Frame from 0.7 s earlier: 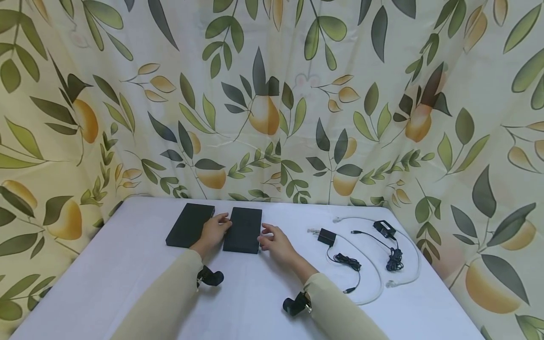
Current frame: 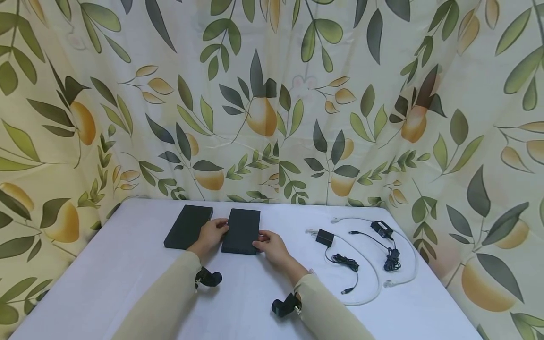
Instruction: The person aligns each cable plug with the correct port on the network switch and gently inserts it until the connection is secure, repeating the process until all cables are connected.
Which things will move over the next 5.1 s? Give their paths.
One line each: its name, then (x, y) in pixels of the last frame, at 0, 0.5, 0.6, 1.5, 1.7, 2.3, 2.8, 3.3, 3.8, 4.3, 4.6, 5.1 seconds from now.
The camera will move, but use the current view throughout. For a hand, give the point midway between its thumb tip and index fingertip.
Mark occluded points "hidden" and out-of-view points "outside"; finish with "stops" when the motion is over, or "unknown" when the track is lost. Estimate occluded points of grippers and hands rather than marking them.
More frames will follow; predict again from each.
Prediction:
black network switch: (241, 231) (242, 231) (242, 231) (251, 237) (252, 239) (254, 241) (254, 241) (254, 241) (255, 238) stops
left hand: (237, 223) (237, 224) (238, 224) (245, 231) (247, 233) (248, 229) (250, 220) (249, 220) (243, 223) (241, 227) (240, 228) (241, 221)
right hand: (265, 237) (265, 238) (266, 238) (275, 245) (277, 247) (280, 254) (279, 256) (280, 255) (288, 244) (292, 238) (286, 245) (282, 248)

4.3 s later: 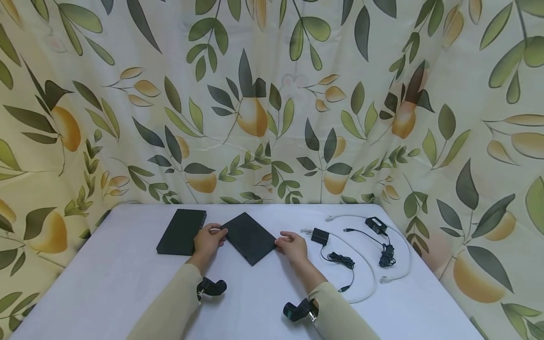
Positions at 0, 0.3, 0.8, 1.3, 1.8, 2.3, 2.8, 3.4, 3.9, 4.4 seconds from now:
black network switch: (249, 238) (249, 238) (249, 238) (250, 238) (251, 237) (251, 236) (254, 237) (254, 237) (263, 237) (266, 236)
left hand: (235, 229) (234, 230) (235, 223) (240, 222) (239, 224) (236, 229) (239, 236) (242, 229) (249, 229) (251, 229)
right hand: (287, 238) (281, 245) (277, 248) (277, 248) (280, 245) (284, 239) (288, 235) (290, 242) (297, 242) (301, 240)

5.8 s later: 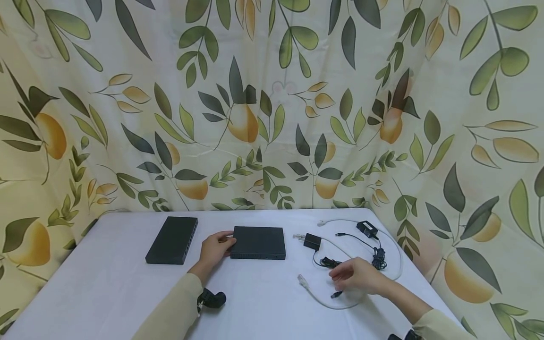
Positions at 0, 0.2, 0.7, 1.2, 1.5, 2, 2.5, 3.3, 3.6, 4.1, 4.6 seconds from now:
black wall-plug power adapter with cable: (329, 263) (329, 263) (329, 263) (329, 262) (328, 263) (325, 262) (327, 277) (319, 278) (316, 278) (311, 281) (306, 280)
right hand: (342, 283) (342, 287) (345, 295) (344, 294) (343, 292) (332, 285) (320, 275) (305, 256) (301, 255) (295, 263) (290, 265)

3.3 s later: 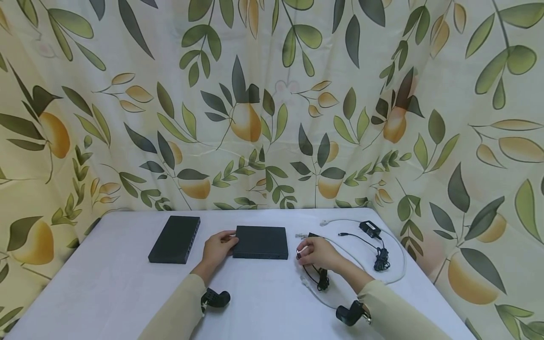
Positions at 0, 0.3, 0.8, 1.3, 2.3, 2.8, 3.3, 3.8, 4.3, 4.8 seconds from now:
black wall-plug power adapter with cable: (322, 278) (318, 278) (314, 281) (309, 281) (306, 280) (304, 280) stops
right hand: (308, 256) (303, 255) (297, 263) (292, 265) (290, 265) stops

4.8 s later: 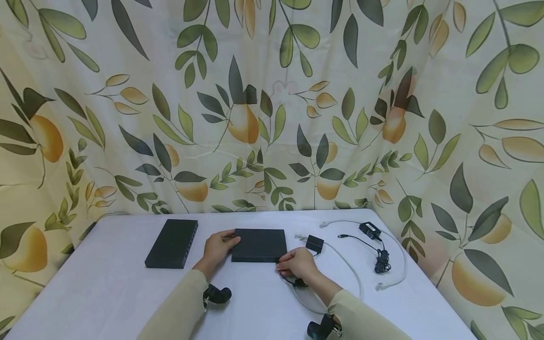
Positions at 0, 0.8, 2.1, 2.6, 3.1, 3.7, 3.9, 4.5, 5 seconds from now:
black wall-plug power adapter with cable: (301, 282) (304, 279) (306, 277) (305, 277) (305, 277) (303, 273) (302, 272) (299, 266) (293, 261)
right hand: (287, 265) (303, 247) (331, 245) (330, 244) (329, 236) (319, 228) (314, 227) (297, 223) (281, 226)

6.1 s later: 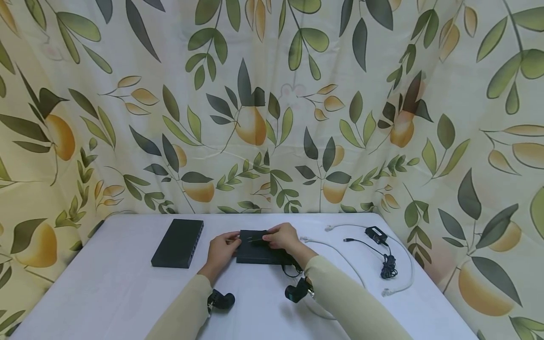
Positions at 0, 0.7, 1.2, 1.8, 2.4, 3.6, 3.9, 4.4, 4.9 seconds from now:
black wall-plug power adapter with cable: (292, 261) (290, 259) (290, 260) (287, 255) (278, 250) (286, 252) (286, 252) (286, 252) (282, 254)
left hand: (250, 236) (249, 236) (250, 236) (250, 236) (250, 236) (249, 235) (250, 237) (250, 248) (247, 242)
right hand: (275, 236) (293, 231) (309, 263) (303, 252) (295, 245) (298, 236) stops

